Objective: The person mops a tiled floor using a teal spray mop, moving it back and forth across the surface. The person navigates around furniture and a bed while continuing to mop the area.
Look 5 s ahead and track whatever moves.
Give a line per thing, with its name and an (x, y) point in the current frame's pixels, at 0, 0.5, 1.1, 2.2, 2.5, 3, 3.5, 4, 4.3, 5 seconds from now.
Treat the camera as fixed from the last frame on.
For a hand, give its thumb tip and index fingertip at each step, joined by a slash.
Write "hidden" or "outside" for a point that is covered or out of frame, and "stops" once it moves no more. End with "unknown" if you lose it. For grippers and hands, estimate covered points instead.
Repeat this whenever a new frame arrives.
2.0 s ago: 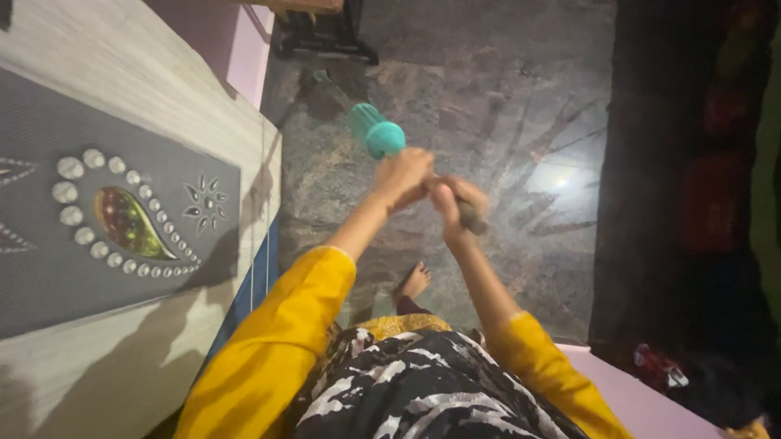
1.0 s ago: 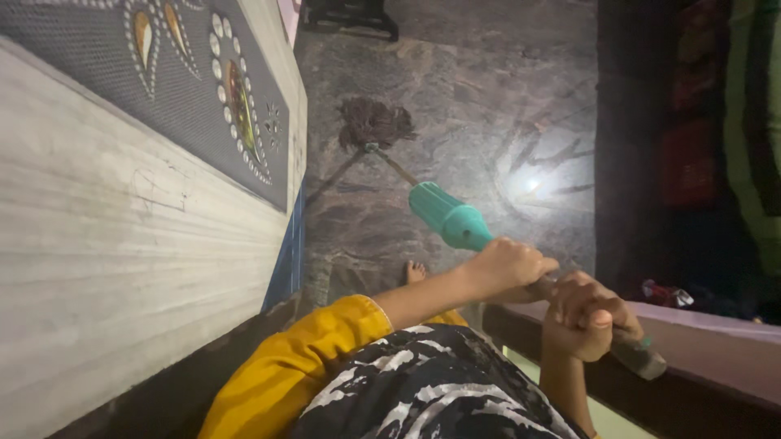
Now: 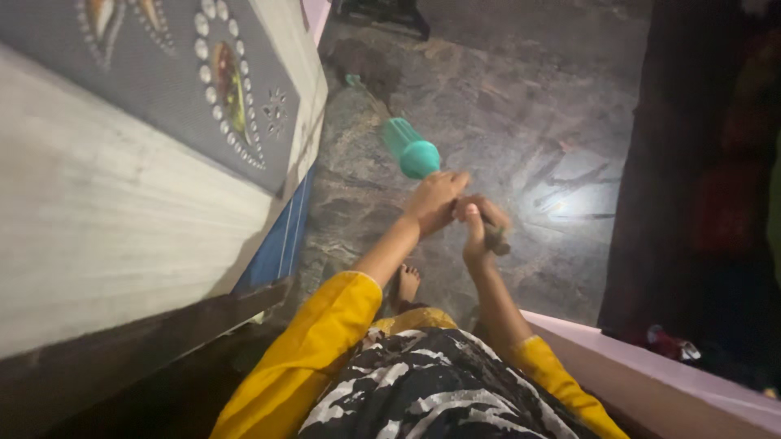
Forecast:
string mop with teal wringer: (415, 155) (465, 280) (445, 285) (402, 218) (438, 276) (444, 314) (417, 277) (465, 246) (514, 267) (482, 324)
left hand: (465, 200)/(462, 188) (566, 350)/(561, 331) (544, 373)/(535, 353) (457, 270)/(455, 262) (551, 355)/(546, 331) (586, 392)/(598, 363) (532, 344)/(530, 307) (568, 316)/(537, 305) (579, 340)/(559, 329) (622, 435)/(589, 396)
right hand: (471, 204)/(462, 213) (612, 375)/(593, 391) (587, 411)/(577, 415) (469, 276)/(460, 288) (611, 376)/(620, 372) (686, 403)/(665, 399) (583, 337)/(577, 361) (641, 373)/(632, 396) (595, 406)/(583, 409) outside

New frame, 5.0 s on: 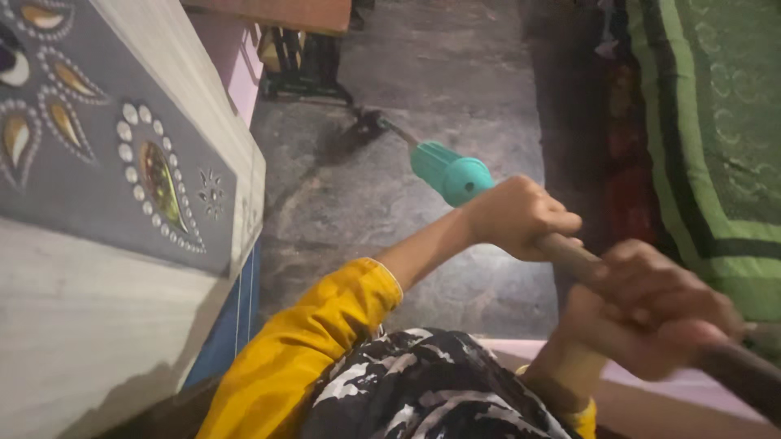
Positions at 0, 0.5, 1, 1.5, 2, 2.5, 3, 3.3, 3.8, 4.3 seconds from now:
string mop with teal wringer: (456, 177) (424, 136) (388, 46) (404, 44) (429, 88) (424, 26) outside (468, 22) (473, 8) outside
left hand: (574, 251)/(546, 233) (482, 200)/(486, 186) (439, 105)/(435, 99) (457, 106)/(452, 101) (470, 168)/(471, 156) (456, 110)/(460, 102) (454, 54)/(456, 43) (495, 110)/(492, 102) (495, 106)/(495, 93) outside
right hand: (722, 342)/(661, 314) (555, 212)/(530, 240) (452, 94)/(446, 101) (443, 90)/(448, 109) (459, 145)/(468, 162) (437, 82)/(445, 101) (426, 37)/(445, 48) (485, 80)/(495, 99) (491, 76)/(498, 95) outside

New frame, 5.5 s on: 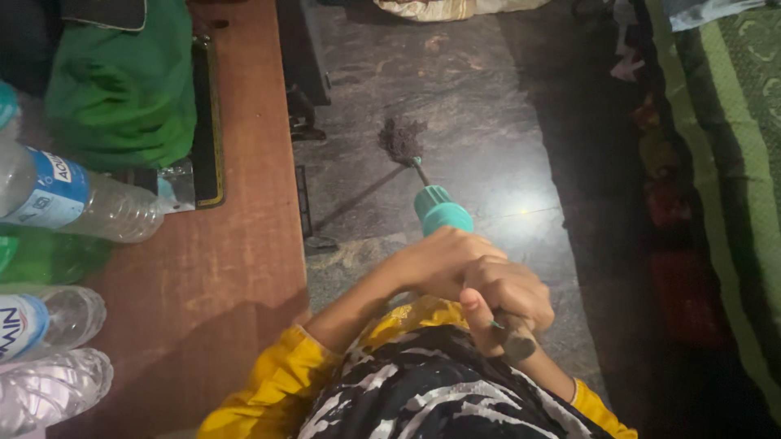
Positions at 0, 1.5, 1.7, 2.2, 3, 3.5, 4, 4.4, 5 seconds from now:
string mop with teal wringer: (443, 215) (442, 123) (456, 155) (451, 130) (455, 94) (463, 146) (467, 101) (477, 53) (483, 98)
left hand: (483, 294)/(487, 275) (472, 197)/(482, 183) (490, 235)/(503, 222) (489, 207)/(493, 197) (496, 162)/(498, 151) (489, 238)/(493, 235) (460, 171)/(476, 161) (473, 119)/(477, 115) (481, 166)/(496, 152)
right hand: (469, 286)/(483, 305) (452, 183)/(464, 191) (474, 212)/(488, 220) (477, 180)/(482, 203) (477, 145)/(483, 156) (452, 205)/(467, 219) (428, 149)/(448, 156) (448, 99)/(455, 100) (476, 140)/(481, 156)

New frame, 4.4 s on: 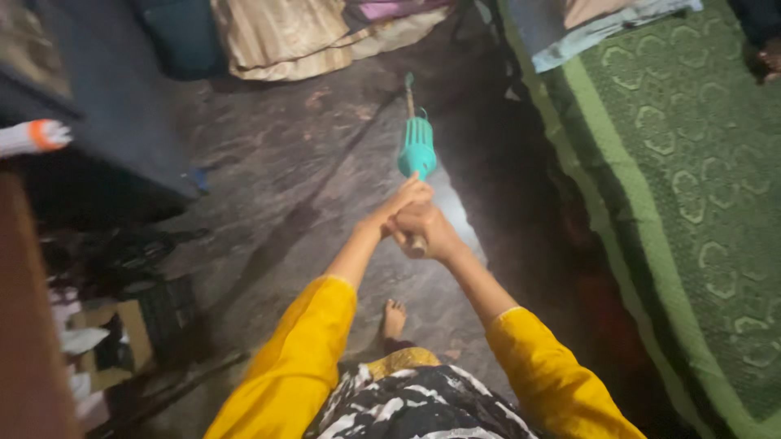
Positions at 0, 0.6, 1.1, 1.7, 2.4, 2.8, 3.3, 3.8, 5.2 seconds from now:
string mop with teal wringer: (417, 154) (433, 257) (407, 293) (457, 174) (462, 236) (448, 352) (461, 364) (498, 257) (463, 402)
left hand: (425, 214)/(428, 206) (443, 324)/(458, 304) (406, 368)/(403, 359) (427, 243)/(446, 234) (429, 283)/(442, 276) (393, 387)/(418, 371) (422, 401)/(441, 379) (461, 309)/(470, 300) outside/(440, 427)
right hand: (392, 227)/(400, 229) (433, 333)/(442, 353) (337, 401)/(369, 409) (402, 258)/(402, 250) (396, 304)/(399, 306) outside (359, 427)/(388, 438) (428, 326)/(441, 327) outside

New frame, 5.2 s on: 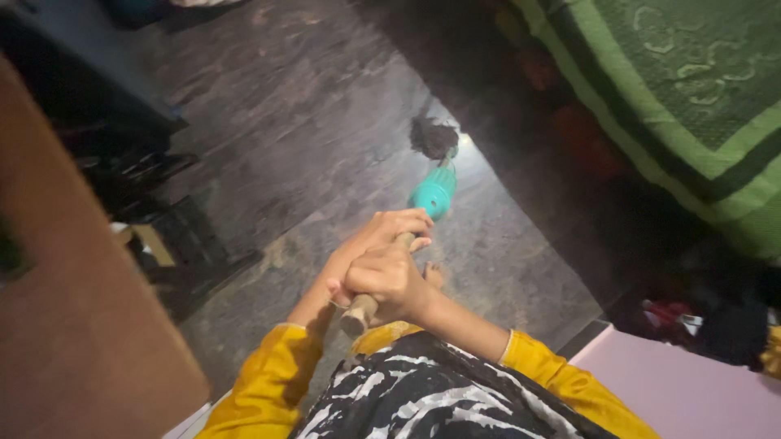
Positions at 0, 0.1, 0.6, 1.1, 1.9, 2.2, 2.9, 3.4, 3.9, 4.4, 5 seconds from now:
string mop with teal wringer: (433, 195) (449, 175) (494, 113) (449, 203) (446, 239) (409, 167) (439, 260) (464, 299) (391, 197) (368, 189) (484, 363)
left hand: (398, 253)/(418, 230) (424, 227)/(441, 209) (490, 161)/(496, 155) (466, 250)/(454, 247) (526, 306)/(520, 294) (456, 218)/(453, 214) (514, 321)/(512, 304) (598, 365)/(578, 355) (473, 249)/(464, 244) (427, 227)/(417, 222) (624, 435)/(636, 403)
right hand: (334, 284)/(366, 294) (359, 258)/(387, 270) (466, 150)/(479, 168) (403, 271)/(427, 287) (533, 358)/(537, 348) (434, 232)/(440, 232) (516, 353)/(514, 343) outside/(658, 413) (482, 259)/(477, 266) (407, 238)/(411, 247) outside

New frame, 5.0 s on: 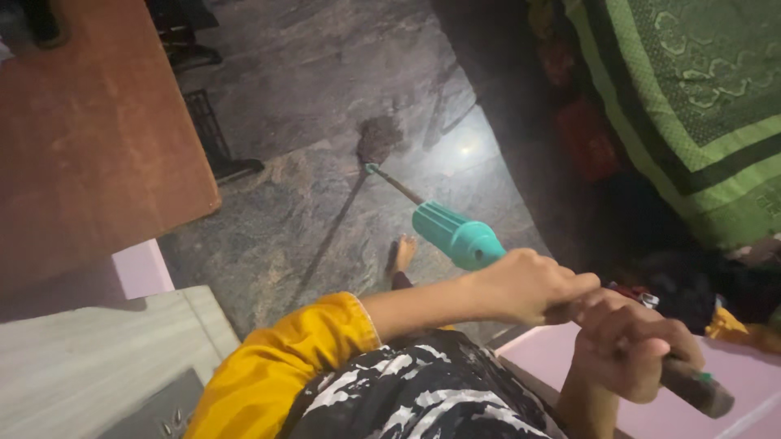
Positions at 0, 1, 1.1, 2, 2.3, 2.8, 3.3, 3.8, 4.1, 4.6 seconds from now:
string mop with teal wringer: (463, 239) (336, 77) (326, 73) (404, 232) (376, 188) (298, 105) (356, 180) (410, 250) (398, 211) (319, 118)
left hand: (563, 316)/(580, 290) (398, 113)/(393, 104) (383, 112)/(377, 104) (520, 297)/(527, 267) (488, 244)/(480, 223) (369, 142)/(368, 132) (436, 234)/(433, 220) (531, 318)/(544, 291) (515, 258)/(510, 241) (406, 151)/(398, 146)
right hand: (659, 342)/(632, 342) (403, 112)/(404, 127) (383, 109)/(384, 126) (612, 311)/(590, 308) (540, 239)/(534, 248) (371, 139)/(373, 150) (445, 239)/(441, 237) (618, 319)/(603, 333) (568, 253)/(564, 261) (412, 131)/(415, 148)

